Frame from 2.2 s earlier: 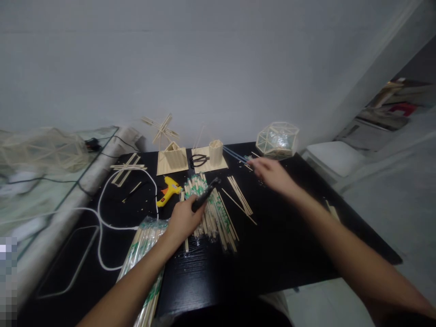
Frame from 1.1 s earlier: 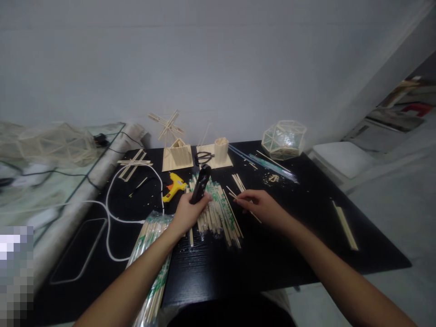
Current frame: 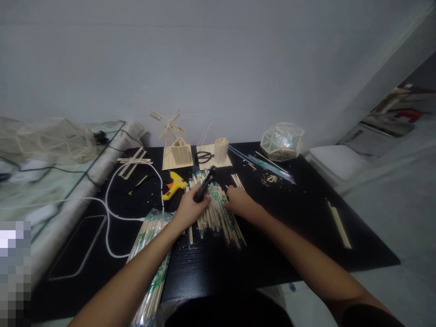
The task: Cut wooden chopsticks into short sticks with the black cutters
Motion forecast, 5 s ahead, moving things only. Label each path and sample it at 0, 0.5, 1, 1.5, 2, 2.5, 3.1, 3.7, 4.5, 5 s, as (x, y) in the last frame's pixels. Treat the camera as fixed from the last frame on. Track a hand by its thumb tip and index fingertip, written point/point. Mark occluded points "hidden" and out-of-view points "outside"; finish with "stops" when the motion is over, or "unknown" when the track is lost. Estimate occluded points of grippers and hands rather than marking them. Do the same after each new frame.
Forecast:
black cutters: (204, 184) (208, 187) (208, 188) (212, 190) (224, 192) (221, 163) (231, 174) (232, 179) (233, 181) (235, 183)
long bare wooden chopstick: (235, 221) (237, 217) (238, 217) (232, 190) (232, 205) (235, 196) (237, 200) hidden hidden hidden
left hand: (210, 198)/(208, 195) (210, 200)/(210, 198) (211, 200)/(210, 199) (223, 204)/(218, 210) (226, 216)/(218, 222) (235, 187)/(228, 182) (244, 189)/(238, 190) (245, 193)/(240, 191) (244, 195)/(239, 194) (245, 196)/(240, 196)
right hand: (229, 204)/(227, 197) (232, 208)/(229, 205) (231, 206)/(229, 203) (233, 188)/(233, 186) (239, 206)/(232, 199) (236, 206)/(232, 211) (232, 204)/(235, 208) (234, 211)/(236, 215) (233, 214)/(233, 217) (236, 203)/(236, 205)

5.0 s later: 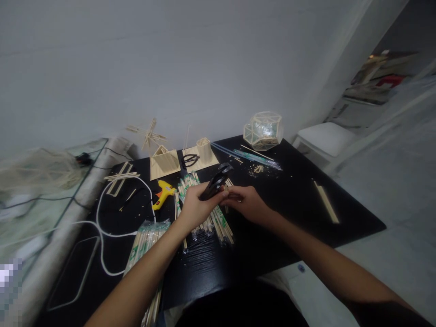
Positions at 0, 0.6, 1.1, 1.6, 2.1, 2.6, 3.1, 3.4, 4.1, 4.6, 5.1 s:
black cutters: (216, 183) (218, 182) (211, 185) (215, 189) (215, 189) (211, 188) (184, 178) (205, 195) stops
long bare wooden chopstick: hidden hidden hidden hidden hidden hidden (225, 203) (236, 216) (226, 211) stops
short wooden stick: hidden hidden hidden hidden hidden hidden (221, 192) (227, 200) hidden hidden hidden
left hand: (226, 193)/(223, 193) (225, 193)/(223, 193) (190, 192)/(204, 174) (192, 191)/(203, 182) (189, 192)/(199, 188) (186, 192)/(194, 184) (189, 185)/(185, 189) (203, 198)/(201, 211) (205, 200)/(198, 213) stops
right hand: (220, 201)/(222, 203) (222, 197)/(221, 204) (218, 199)/(217, 203) (220, 199)/(217, 202) (218, 200)/(217, 202) (219, 202)/(220, 207) (221, 203)/(223, 200) (218, 190)/(222, 195) (216, 194)/(218, 204) stops

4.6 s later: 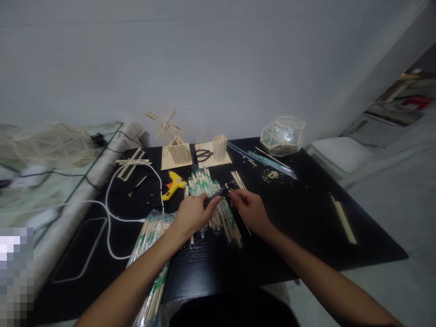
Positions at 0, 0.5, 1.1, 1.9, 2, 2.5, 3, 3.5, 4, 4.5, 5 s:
black cutters: (218, 194) (218, 195) (221, 196) (218, 200) (218, 201) (215, 199) (216, 194) (212, 190) stops
long bare wooden chopstick: (239, 212) (239, 212) (241, 214) (246, 224) (247, 227) (255, 227) (288, 165) (266, 198) (243, 210) (236, 183) (254, 192)
left hand: (219, 197)/(207, 208) (218, 198)/(207, 207) (217, 201)/(210, 203) (219, 201)/(207, 212) (220, 202)/(208, 212) (217, 200)/(204, 212) (215, 197)/(202, 211) (211, 193)/(200, 208) stops
right hand: (231, 194)/(232, 205) (231, 194)/(234, 207) (232, 197)/(230, 206) (231, 207)/(228, 192) (232, 209)/(227, 194) (236, 203)/(230, 186) (282, 151)/(285, 139) (254, 178)/(256, 170) (234, 196)/(232, 186) (246, 196)/(245, 189) (249, 192)/(245, 189)

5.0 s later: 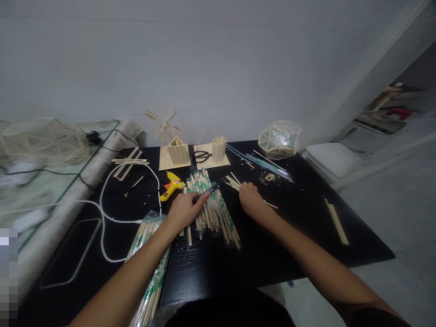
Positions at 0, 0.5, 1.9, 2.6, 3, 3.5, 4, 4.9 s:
black cutters: (211, 189) (210, 189) (212, 190) (212, 189) (212, 190) (212, 191) (212, 191) (205, 180)
long bare wooden chopstick: (252, 194) (260, 168) hidden hidden hidden hidden hidden hidden
bunch of short wooden sticks: (240, 187) (261, 179) (259, 184) (244, 192) (245, 193) (243, 191) (245, 193) (245, 195)
left hand: (208, 193)/(197, 209) (208, 193)/(198, 208) (209, 195)/(200, 208) (209, 194)/(199, 208) (210, 195)/(200, 209) (210, 195)/(201, 208) (209, 195)/(200, 209) (200, 186)/(198, 202)
right hand: (247, 194)/(243, 190) (247, 170)/(252, 180) (246, 169)/(256, 183) (238, 184)/(240, 182) (238, 190)/(242, 185) (240, 190)/(241, 185) (240, 190)/(244, 186) (259, 224)/(246, 190)

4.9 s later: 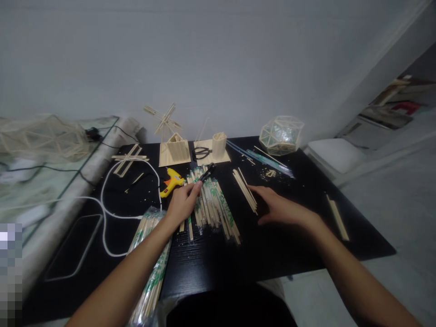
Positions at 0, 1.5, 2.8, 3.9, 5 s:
right hand: (259, 219)/(246, 186) (246, 209)/(242, 189) (236, 196)/(235, 184) (266, 201)/(265, 211) (222, 204)/(216, 195)

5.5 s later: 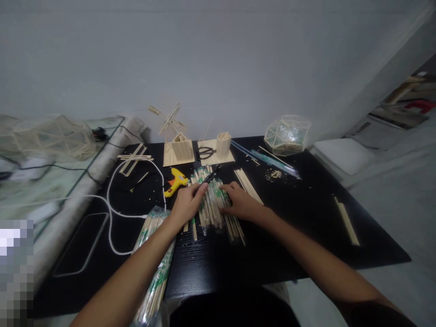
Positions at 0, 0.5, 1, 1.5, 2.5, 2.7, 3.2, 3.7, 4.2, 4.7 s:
black cutters: (208, 179) (209, 177) (207, 179) (196, 172) (179, 168) (189, 172) (181, 171) (197, 176) (200, 177) (203, 179)
pair of wooden chopsticks: (235, 220) (244, 224) (248, 220) (225, 202) (221, 199) (220, 194) (219, 187) (229, 201) (231, 210) (243, 205)
clear and green chopstick wrapper: (235, 220) (244, 224) (249, 219) (226, 202) (223, 198) (227, 196) (277, 156) (281, 162) stops
left hand: (206, 184)/(203, 197) (206, 184)/(203, 197) (207, 186)/(204, 193) (209, 186)/(200, 190) (197, 178)/(193, 182) (199, 181)/(195, 184) (192, 177)/(190, 183) (205, 184)/(202, 190) (205, 184)/(202, 189) (204, 185)/(201, 181)
right hand: (221, 210)/(218, 188) (224, 197)/(226, 187) (226, 194)/(228, 195) (219, 203)/(221, 209) (222, 202)/(223, 210) (227, 200)/(228, 207) (288, 163)/(287, 166) (236, 189)/(235, 189) (222, 206)/(225, 209) (229, 193)/(225, 189)

